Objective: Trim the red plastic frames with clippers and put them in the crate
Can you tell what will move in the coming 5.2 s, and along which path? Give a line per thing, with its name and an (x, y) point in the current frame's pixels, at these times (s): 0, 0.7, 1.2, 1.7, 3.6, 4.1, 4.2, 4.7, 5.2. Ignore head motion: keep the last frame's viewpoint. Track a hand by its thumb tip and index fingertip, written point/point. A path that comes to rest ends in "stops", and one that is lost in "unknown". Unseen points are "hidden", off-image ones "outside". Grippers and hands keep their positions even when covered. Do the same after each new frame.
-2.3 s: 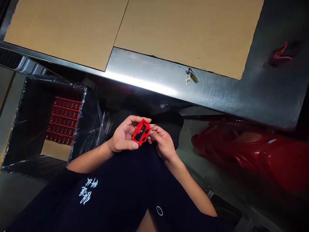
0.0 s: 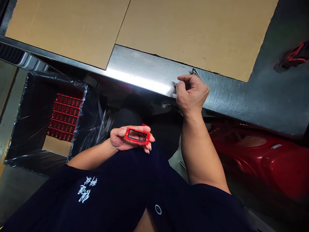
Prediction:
red plastic frame: (137, 136) (137, 134) (139, 135) (123, 136) hidden (67, 152) (67, 152) hidden hidden
red plastic frame: (291, 59) (291, 59) (291, 59) (291, 59) (291, 59) (291, 59) (291, 59) (298, 48) (228, 89)
left hand: (124, 131)/(148, 129) (126, 131)/(149, 127) (127, 130)/(150, 127) (119, 133)/(142, 125) unknown

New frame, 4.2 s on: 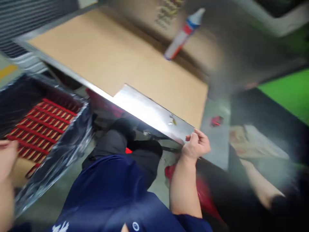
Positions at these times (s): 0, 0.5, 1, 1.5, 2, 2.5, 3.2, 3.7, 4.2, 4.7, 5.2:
red plastic frame: (216, 121) (223, 120) (194, 135) (151, 157) (143, 164) (143, 164) (146, 165) (147, 168) (145, 168) (145, 166) (147, 165)
red plastic frame: hidden hidden hidden (145, 152) (137, 161) (138, 161) (135, 160) (134, 161) (133, 162) stops
right hand: (194, 133)/(194, 130) (214, 120)/(230, 124) unknown

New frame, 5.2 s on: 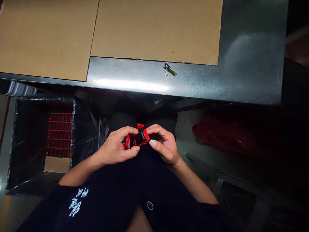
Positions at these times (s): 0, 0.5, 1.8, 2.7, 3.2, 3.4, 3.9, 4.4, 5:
red plastic frame: (141, 137) (142, 139) (141, 139) (140, 137) (140, 136) (143, 132) (143, 134) (142, 139) (137, 133)
red plastic frame: (127, 141) (127, 143) (122, 140) (123, 139) (121, 138) (120, 138) (123, 140) (129, 140) (127, 139)
left hand: (137, 147)/(137, 136) (136, 143)/(141, 134) (137, 145)/(130, 123) (136, 147)/(136, 128) (133, 142)/(133, 130) (133, 142)/(134, 132) (137, 145)/(134, 138) (141, 149)/(139, 133) (138, 150)/(135, 121)
right hand: (149, 142)/(145, 135) (150, 146)/(145, 141) (148, 147)/(147, 145) (138, 146)/(140, 143) (139, 144)/(142, 140) (145, 140)/(144, 133) (153, 133)/(146, 138) (139, 141)/(151, 145) (136, 145)/(135, 142)

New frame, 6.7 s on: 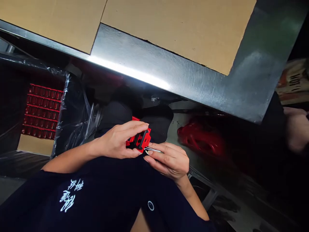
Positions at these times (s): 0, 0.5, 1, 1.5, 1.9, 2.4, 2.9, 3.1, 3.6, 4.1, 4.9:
red plastic frame: (143, 140) (143, 141) (143, 141) (142, 142) (142, 142) (135, 135) (136, 135) (139, 139) (139, 142) stops
red plastic frame: (130, 140) (130, 142) (130, 143) (130, 142) (129, 142) (122, 137) (123, 136) (125, 139) (126, 142) stops
metal nail clippers: (153, 150) (152, 150) (152, 150) (152, 151) (149, 152) (155, 143) (153, 145) (150, 147) (148, 148) (147, 149) (149, 150)
left hand: (139, 148)/(152, 125) (141, 152)/(151, 126) (140, 152)/(152, 127) (140, 158)/(150, 127) (139, 160)/(149, 129) (136, 150)/(134, 124) (137, 151)/(138, 124) (138, 151)/(144, 126) (139, 154)/(146, 129) (138, 154)/(147, 130) (138, 160)/(147, 129)
right hand: (147, 156)/(148, 154) (144, 156)/(144, 153) (144, 156)/(146, 154) (144, 157)/(147, 156) (144, 158)/(148, 158) (151, 150)/(159, 149) (145, 153)/(151, 153) (143, 155)/(146, 153) (141, 156)/(144, 153) (141, 155)/(143, 154) (142, 157)/(145, 155)

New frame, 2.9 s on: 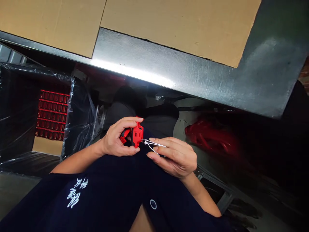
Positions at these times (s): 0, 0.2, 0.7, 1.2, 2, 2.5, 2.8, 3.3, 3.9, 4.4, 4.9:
red plastic frame: (138, 135) (141, 139) (141, 142) (141, 143) (143, 143) (144, 141) (140, 137) (132, 138) (142, 136) stops
red plastic frame: (125, 136) (128, 139) (129, 143) (129, 143) (130, 143) (130, 141) (126, 137) (118, 139) (128, 136) stops
metal nail clippers: (154, 144) (152, 147) (150, 148) (150, 148) (152, 149) (152, 150) (153, 141) (189, 64) (189, 61) stops
left hand: (140, 151)/(139, 124) (141, 151)/(145, 126) (142, 154)/(148, 128) (141, 154)/(149, 129) (141, 160)/(149, 129) (144, 158)/(150, 128) (142, 151)/(144, 125) (132, 156)/(128, 131) (142, 149)/(145, 123) (143, 151)/(144, 125) (143, 148)/(144, 124)
right hand: (148, 153)/(154, 152) (146, 155)/(149, 152) (144, 156)/(147, 153) (143, 155)/(145, 153) (144, 157)/(147, 155) (146, 153)/(154, 150) (151, 144)/(161, 141) (182, 63)/(195, 62) (146, 139)/(141, 134) (148, 141)/(140, 135) (149, 138)/(143, 134)

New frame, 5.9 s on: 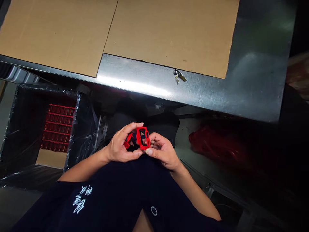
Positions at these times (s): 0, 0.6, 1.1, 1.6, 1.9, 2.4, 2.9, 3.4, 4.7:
red plastic frame: (143, 138) (149, 137) (148, 143) (147, 142) (144, 144) (132, 137) (131, 136) (129, 142) hidden
red plastic frame: (129, 142) (128, 140) (132, 144) (132, 142) (132, 147) (125, 147) (124, 148) (122, 151) hidden
left hand: (142, 153)/(136, 123) (140, 143)/(141, 132) (145, 158)/(146, 134) (146, 157)/(145, 128) (143, 152)/(149, 130) (128, 143)/(137, 125) (119, 129)/(138, 131) (118, 139)/(138, 138) (42, 139)/(44, 139)
right hand: (144, 151)/(146, 144) (156, 137)/(156, 129) (157, 141)/(153, 130) (154, 136)/(147, 128) (145, 138)/(144, 128) (151, 132)/(146, 131) (147, 134)/(145, 132) (144, 135)/(143, 133) unknown

